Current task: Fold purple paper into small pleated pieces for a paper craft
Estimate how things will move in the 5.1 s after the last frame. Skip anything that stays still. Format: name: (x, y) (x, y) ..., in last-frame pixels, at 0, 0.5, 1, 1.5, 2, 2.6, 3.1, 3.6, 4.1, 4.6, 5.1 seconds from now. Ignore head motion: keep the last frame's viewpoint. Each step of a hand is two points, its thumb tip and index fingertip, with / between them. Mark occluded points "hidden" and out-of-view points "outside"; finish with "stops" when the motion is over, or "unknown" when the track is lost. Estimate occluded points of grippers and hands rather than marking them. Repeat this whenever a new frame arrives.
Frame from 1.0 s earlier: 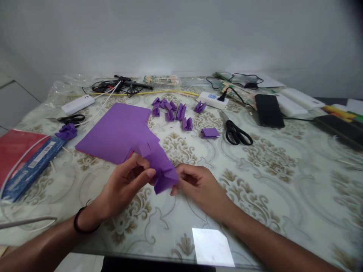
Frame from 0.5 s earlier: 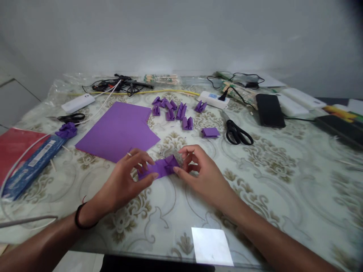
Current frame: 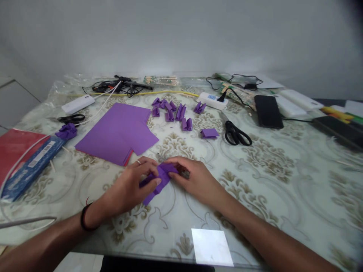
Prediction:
folded purple paper strip: (158, 180) (158, 189) (166, 197) (161, 194) (162, 193) (163, 194) (160, 187) (156, 182) (164, 183) (165, 176) (164, 174)
left hand: (158, 178)/(158, 178) (159, 177)/(158, 174) (158, 182)/(164, 180) (161, 179)/(161, 168) (161, 178)/(147, 189) (158, 175)/(153, 192) (157, 176)/(161, 167) (156, 169)/(157, 162) (161, 173)/(156, 177) (162, 170)/(157, 159) (159, 173)/(155, 176)
right hand: (170, 173)/(163, 165) (169, 177)/(167, 177) (175, 178)/(175, 183) (162, 179)/(170, 185) (163, 178)/(179, 192) (167, 174)/(179, 192) (170, 172)/(166, 163) (165, 180)/(161, 165) (167, 174)/(182, 185) (172, 165)/(180, 180) (167, 174)/(173, 182)

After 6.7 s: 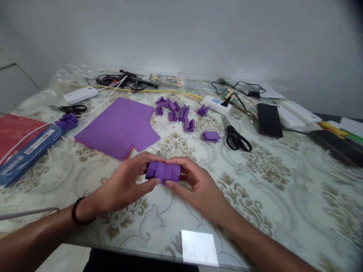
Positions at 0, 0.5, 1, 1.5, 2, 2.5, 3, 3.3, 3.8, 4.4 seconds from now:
folded purple paper strip: (163, 172) (162, 174) (164, 172) (163, 166) (168, 166) (169, 167) (170, 167) (170, 168) (163, 177) (164, 190)
left hand: (160, 179)/(166, 161) (155, 167)/(159, 166) (157, 181)/(167, 169) (159, 176)/(164, 174) (161, 174)/(157, 176) (162, 171)/(151, 166) (160, 170)/(153, 161) (160, 173)/(154, 174) (167, 186)/(168, 179) (164, 190)/(168, 187)
right hand: (166, 180)/(164, 163) (174, 180)/(161, 168) (174, 176)/(168, 172) (170, 174)/(170, 170) (172, 172)/(176, 176) (173, 173)/(180, 180) (173, 172)/(181, 179) (172, 174)/(182, 183) (170, 182)/(173, 174) (173, 184)/(171, 189)

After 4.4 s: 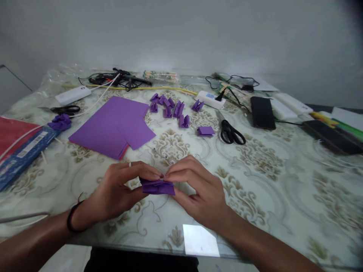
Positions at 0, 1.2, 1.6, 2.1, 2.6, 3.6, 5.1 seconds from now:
folded purple paper strip: (158, 186) (158, 185) (155, 172) (159, 170) (163, 165) (161, 167) (166, 166)
left hand: (158, 187)/(161, 183) (156, 186)/(159, 186) (160, 176)/(157, 189) (161, 176)/(159, 190) (157, 175)/(153, 187) (160, 176)/(157, 184) (156, 173)/(149, 180)
right hand: (167, 179)/(164, 185) (166, 184)/(169, 194) (157, 178)/(164, 185) (158, 177)/(163, 182) (163, 170)/(164, 175) (162, 174)/(168, 183) (164, 172)/(166, 175)

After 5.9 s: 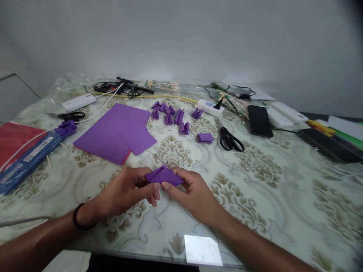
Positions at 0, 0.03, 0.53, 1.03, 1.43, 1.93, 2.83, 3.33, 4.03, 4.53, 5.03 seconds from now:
folded purple paper strip: (164, 176) (164, 176) (163, 175) (160, 173) (160, 181) (158, 180) (159, 177) (158, 181) (165, 175) (168, 174) (164, 177)
right hand: (162, 182)/(166, 189) (162, 182)/(166, 189) (162, 181)/(167, 190) (165, 179)/(168, 184) (161, 188)/(165, 191) (165, 188)/(168, 190) (163, 184)/(166, 186) (158, 188)/(159, 191) (167, 185)/(168, 186) (164, 182)/(169, 183) (163, 188)/(167, 190)

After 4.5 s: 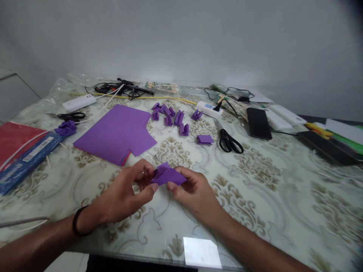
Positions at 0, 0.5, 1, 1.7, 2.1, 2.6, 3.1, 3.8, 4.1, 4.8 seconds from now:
folded purple paper strip: (168, 175) (163, 179) (158, 176) (161, 178) (160, 179) (162, 176) (158, 186) (166, 179) (164, 182) (159, 180)
left hand: (155, 183)/(148, 182) (157, 187)/(157, 201) (153, 182)/(148, 197) (152, 179)/(150, 193) (150, 174)/(150, 185) (154, 182)/(151, 191) (148, 198)/(148, 198) (150, 185)/(146, 189) (156, 190)/(154, 194) (154, 189)/(151, 198)
right hand: (164, 183)/(168, 185) (163, 189)/(167, 191) (166, 184)/(170, 184) (165, 184)/(168, 183) (168, 193)/(167, 180) (165, 181)/(164, 185) (160, 195)/(162, 199) (169, 188)/(174, 192) (165, 193)/(172, 195) (166, 188)/(169, 189)

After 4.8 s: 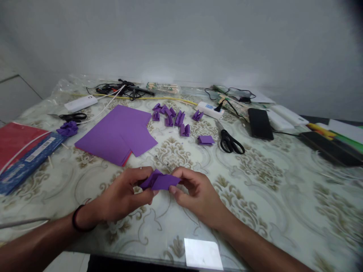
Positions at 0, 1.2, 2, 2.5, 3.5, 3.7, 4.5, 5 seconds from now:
left hand: (155, 190)/(152, 198) (151, 190)/(147, 196) (151, 195)/(148, 198) (150, 184)/(142, 188) (155, 185)/(148, 194) (154, 187)/(149, 196) (157, 190)/(148, 201) (151, 185)/(147, 196)
right hand: (167, 188)/(170, 190) (169, 190)/(172, 190) (164, 197)/(167, 197) (167, 186)/(174, 187) (163, 186)/(165, 186) (161, 187)/(164, 190) (167, 192)/(170, 193) (174, 183)/(177, 185)

